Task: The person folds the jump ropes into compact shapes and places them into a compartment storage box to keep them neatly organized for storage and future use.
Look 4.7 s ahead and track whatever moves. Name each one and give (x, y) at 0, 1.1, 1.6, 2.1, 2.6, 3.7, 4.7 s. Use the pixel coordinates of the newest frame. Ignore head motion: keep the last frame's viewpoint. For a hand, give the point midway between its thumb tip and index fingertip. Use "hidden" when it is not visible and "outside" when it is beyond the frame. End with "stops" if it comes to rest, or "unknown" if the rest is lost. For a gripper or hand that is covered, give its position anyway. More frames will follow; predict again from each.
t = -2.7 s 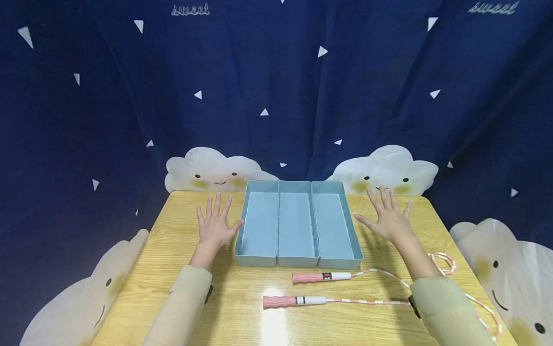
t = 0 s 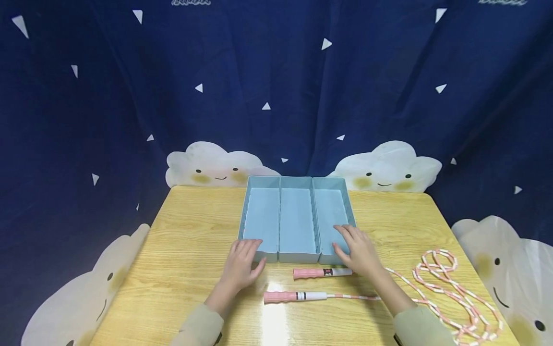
pink and white jump rope: (322, 273) (322, 273) (322, 273) (317, 274) (316, 274) (314, 274) (311, 274)
left hand: (266, 249) (282, 276) (286, 287) (286, 292) stops
right hand: (336, 235) (326, 256) (327, 262) (326, 269) (325, 271) (322, 274) (319, 274)

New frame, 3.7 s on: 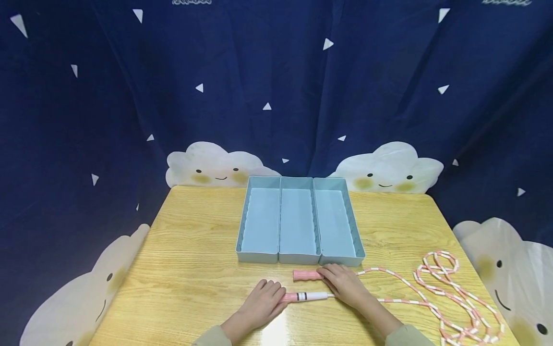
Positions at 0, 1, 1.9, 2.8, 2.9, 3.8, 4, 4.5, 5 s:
left hand: (288, 299) (290, 296) (291, 287) (293, 279) (293, 278) (294, 269) stops
right hand: (322, 275) (320, 275) (317, 271) (315, 271) (314, 272) (311, 270) (311, 269) (311, 274) (323, 270)

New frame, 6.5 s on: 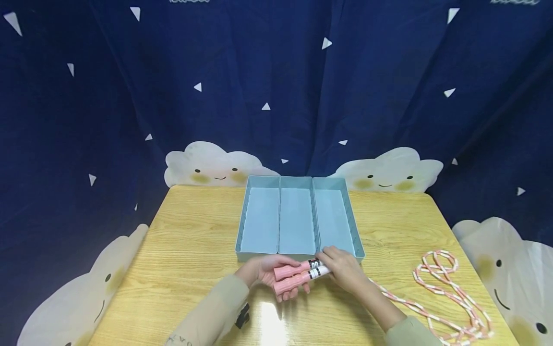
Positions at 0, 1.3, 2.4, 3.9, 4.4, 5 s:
pink and white jump rope: (308, 272) (308, 269) (306, 259) (307, 239) (303, 233) (300, 229)
left hand: (306, 277) (305, 279) (302, 271) (304, 255) (302, 248) (301, 243)
right hand: (321, 262) (323, 259) (336, 240) (336, 242) (331, 244) (327, 244)

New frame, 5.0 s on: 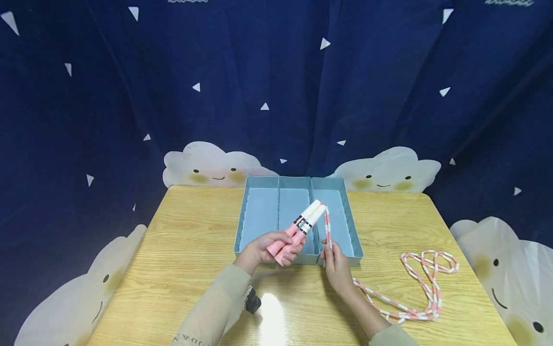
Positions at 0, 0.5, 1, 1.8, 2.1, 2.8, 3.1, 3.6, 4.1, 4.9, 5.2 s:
pink and white jump rope: (299, 229) (296, 225) (293, 222) (291, 220) (290, 219) (290, 223) (291, 226) (295, 235) (298, 240) (301, 255) (301, 257)
left hand: (300, 243) (298, 239) (295, 236) (293, 234) (293, 233) (292, 237) (293, 240) (295, 248) (296, 254) (297, 264) (297, 264)
right hand: (326, 244) (324, 245) (326, 248) (327, 253) (325, 255) (323, 253) (321, 251) (318, 251) (318, 247) (318, 249) (310, 251)

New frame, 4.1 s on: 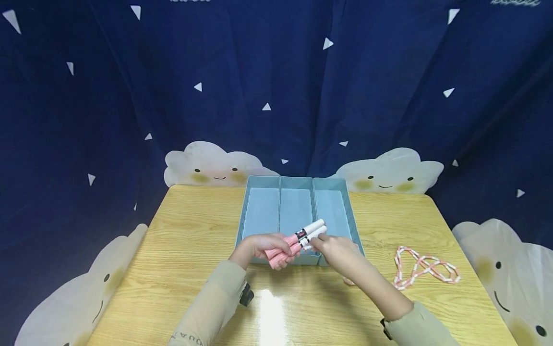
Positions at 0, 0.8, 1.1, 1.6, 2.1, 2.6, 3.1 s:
pink and white jump rope: (299, 241) (302, 256) (302, 258) (303, 260) stops
left hand: (298, 255) (298, 265) stops
right hand: (320, 249) (319, 250) (311, 252) (308, 251) (305, 250) stops

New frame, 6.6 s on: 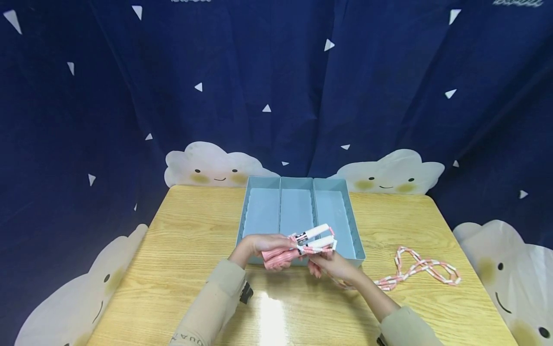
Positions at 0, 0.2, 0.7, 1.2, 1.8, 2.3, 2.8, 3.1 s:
pink and white jump rope: (300, 246) (299, 245) (298, 243) (297, 242) (293, 237) (291, 235) (290, 233) (288, 231)
left hand: (300, 252) (300, 252) (299, 251) (298, 251) (292, 245) (291, 241) stops

